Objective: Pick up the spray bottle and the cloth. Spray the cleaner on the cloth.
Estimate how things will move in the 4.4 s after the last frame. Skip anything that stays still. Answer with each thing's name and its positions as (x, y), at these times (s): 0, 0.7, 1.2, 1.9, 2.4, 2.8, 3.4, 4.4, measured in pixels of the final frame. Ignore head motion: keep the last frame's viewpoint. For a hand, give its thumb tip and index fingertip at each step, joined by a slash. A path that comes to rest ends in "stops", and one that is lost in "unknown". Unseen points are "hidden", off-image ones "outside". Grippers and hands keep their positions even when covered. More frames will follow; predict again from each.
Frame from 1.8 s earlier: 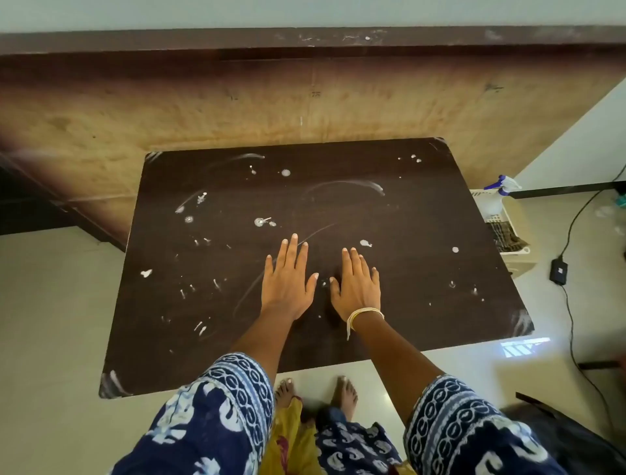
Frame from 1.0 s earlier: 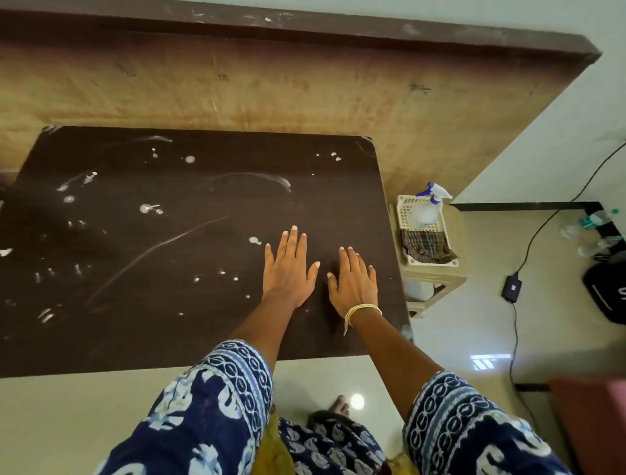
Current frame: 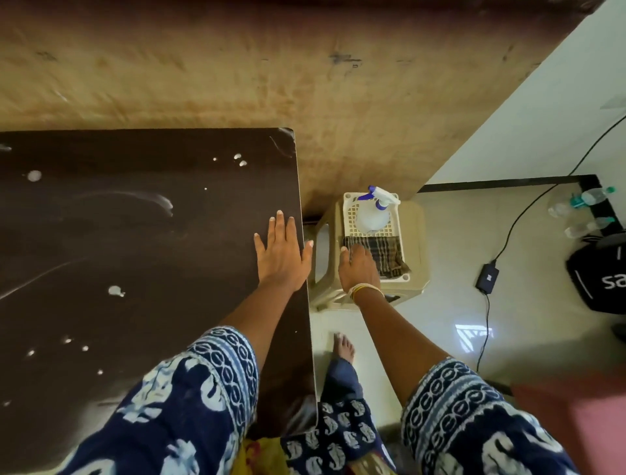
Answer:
white spray bottle with blue trigger: (375, 212) (374, 209) (376, 211) (401, 218) (405, 222) (405, 223) (413, 227) (194, 376)
brown and black checked cloth: (378, 257) (378, 257) (378, 257) (378, 257) (376, 260) (377, 263) (353, 239) (88, 346)
left hand: (309, 239)/(287, 215) (313, 211)/(287, 191) (312, 212)/(287, 191) (359, 243)/(355, 221) (371, 246)/(363, 227) (368, 253)/(363, 251) (342, 231)/(344, 228) (66, 352)/(104, 306)
right hand: (345, 248)/(350, 249) (370, 209)/(378, 210) (373, 204)/(381, 202) (398, 190)/(397, 190) (403, 195)/(400, 197) (403, 196)/(401, 198) (401, 184)/(404, 193) (161, 302)/(161, 307)

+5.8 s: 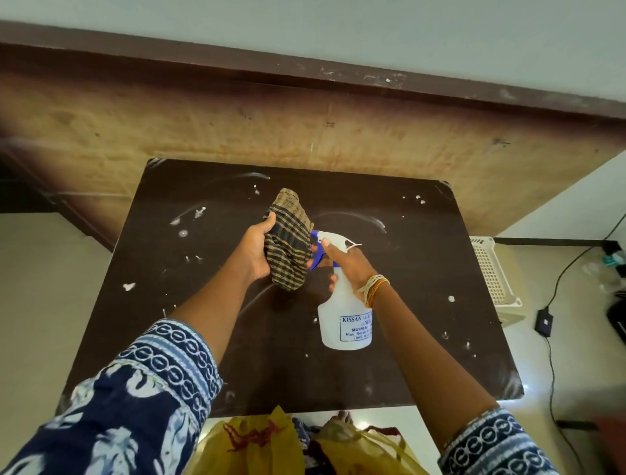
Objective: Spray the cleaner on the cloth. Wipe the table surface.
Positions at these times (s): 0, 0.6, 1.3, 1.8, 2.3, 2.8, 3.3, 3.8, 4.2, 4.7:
white spray bottle with blue trigger: (343, 302) (351, 304) (351, 304) (348, 283) (337, 216) (336, 220) stops
brown and black checked cloth: (288, 240) (287, 241) (282, 242) (276, 239) (266, 238) (267, 249) (283, 302) (256, 315) (210, 273) (207, 227)
left hand: (277, 217)/(295, 227) (277, 217)/(295, 226) (269, 218)/(288, 227) (264, 215)/(283, 224) (251, 218)/(271, 226) (250, 227)/(268, 234) (278, 274)/(287, 281) (247, 294)/(243, 286) (183, 258)/(180, 243) (149, 222)/(145, 208)
right hand: (326, 239)/(316, 248) (326, 242)/(320, 251) (327, 243)/(322, 250) (334, 229)/(329, 224) (327, 191)/(334, 186) (329, 224)/(346, 221) (284, 282)/(280, 282) (267, 297)/(255, 297) (213, 257)/(212, 259) (202, 211)/(216, 205)

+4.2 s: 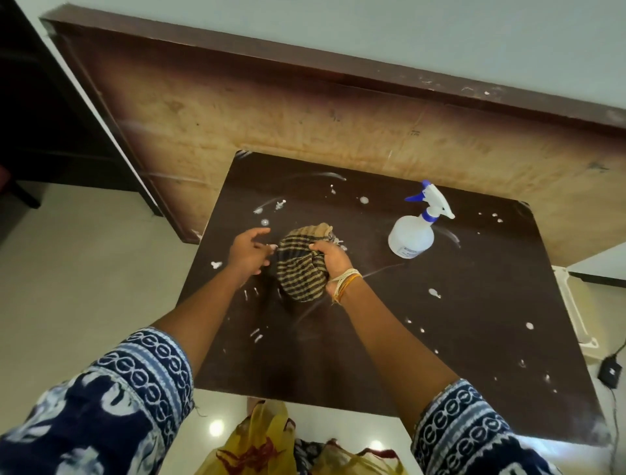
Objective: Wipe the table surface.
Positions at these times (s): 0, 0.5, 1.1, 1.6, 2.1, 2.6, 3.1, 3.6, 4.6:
brown and black checked cloth: (302, 262) (294, 222) (276, 195) (288, 186) (328, 183) (265, 181) (317, 191) (301, 205) (288, 218)
left hand: (274, 245)/(271, 231) (238, 208)/(235, 195) (225, 209)/(219, 191) (224, 208)/(217, 190) (224, 208)/(215, 191) (224, 208)/(216, 190) (219, 216)/(214, 208) (196, 250)/(203, 263) (185, 265)/(196, 284)
right hand: (305, 248)/(300, 250) (289, 204)/(299, 200) (265, 195)/(275, 176) (270, 179)/(281, 165) (309, 172)/(322, 163) (251, 180)/(249, 168) (295, 183)/(305, 172) (287, 205)/(291, 190) (268, 214)/(276, 198)

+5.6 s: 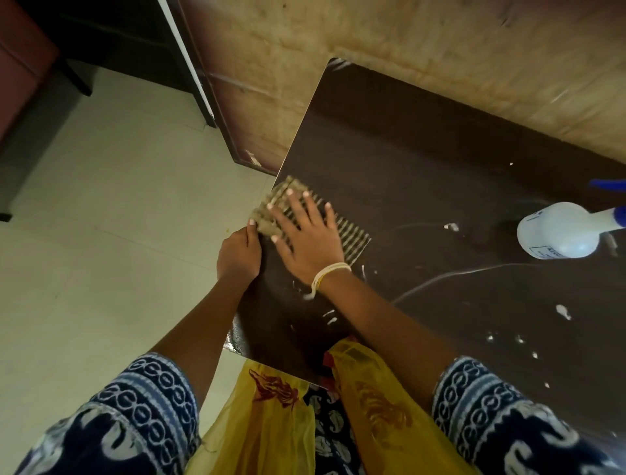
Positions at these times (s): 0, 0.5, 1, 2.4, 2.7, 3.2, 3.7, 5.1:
brown and black checked cloth: (308, 224) (447, 219) (283, 257) (304, 390) (343, 357) (416, 266) (360, 321) (371, 358)
left hand: (249, 220)/(258, 243) (241, 248)/(246, 255) (223, 275)/(234, 291) (219, 337)/(208, 321) (244, 338)/(235, 314) (291, 293)/(290, 268) (303, 284)/(306, 264) (301, 305)/(314, 282)
right hand: (279, 238)/(279, 209) (425, 208)/(442, 187) (258, 271)/(253, 241) (287, 399)/(276, 376) (361, 338)/(356, 313) (382, 262)/(394, 241) (354, 328)/(341, 303) (364, 374)/(345, 355)

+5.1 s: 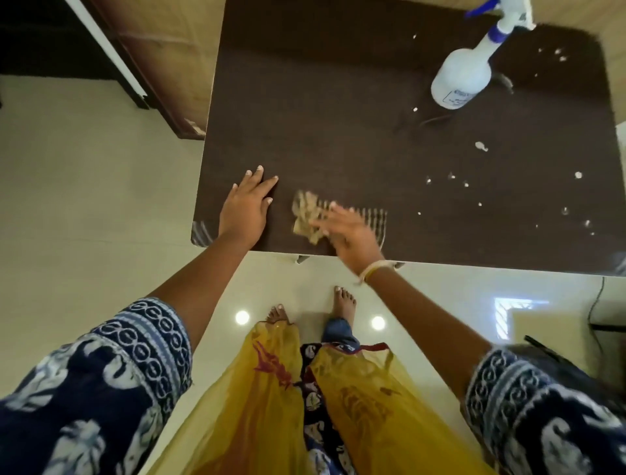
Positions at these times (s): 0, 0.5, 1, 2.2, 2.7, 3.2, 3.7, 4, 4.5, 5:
brown and black checked cloth: (335, 220) (369, 123) (350, 75) (341, 25) (317, 42) (283, 181) (349, 262) (410, 207) (422, 117) (415, 198)
left hand: (266, 197)/(271, 176) (283, 151)/(283, 141) (309, 78)/(302, 65) (313, 88)/(309, 78) (280, 144)/(275, 133) (254, 248)/(249, 233) (303, 281)/(301, 262) (357, 247)/(356, 233) (376, 192)/(365, 177) (373, 193)/(365, 177)
right hand: (334, 236)/(314, 225) (376, 114)/(367, 99) (338, 84)/(329, 66) (327, 48)/(316, 29) (307, 50)/(300, 28) (281, 200)/(260, 186) (370, 269)/(341, 256) (435, 211)/(409, 184) (424, 119)/(407, 98) (419, 217)/(397, 205)

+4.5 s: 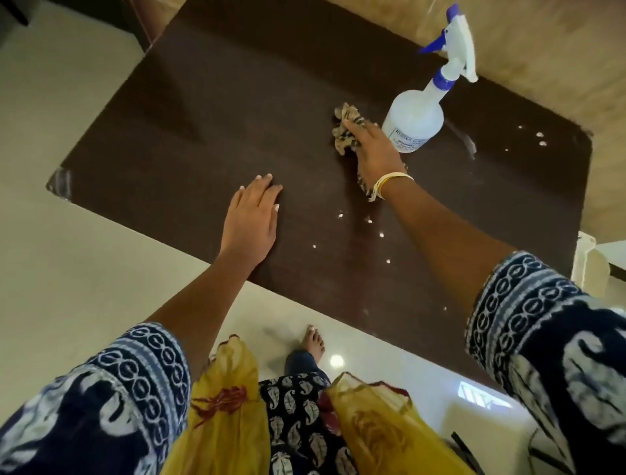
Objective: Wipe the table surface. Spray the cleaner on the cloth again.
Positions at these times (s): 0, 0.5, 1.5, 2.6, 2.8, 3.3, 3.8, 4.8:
brown and black checked cloth: (362, 146) (315, 226) (290, 266) (284, 172) (246, 239) (332, 237) (306, 274) (484, 152)
left hand: (274, 205)/(274, 186) (269, 204)/(272, 186) (249, 231)/(248, 204) (208, 258)/(191, 225) (197, 262)/(187, 227) (216, 277)/(217, 254) (256, 250)/(268, 247) (449, 100)/(430, 85)
right hand: (363, 149)/(352, 120) (315, 249)/(292, 226) (296, 277)/(263, 269) (285, 179)/(265, 154) (260, 250)/(221, 235) (336, 252)/(316, 226) (316, 275)/(316, 239) (508, 132)/(479, 135)

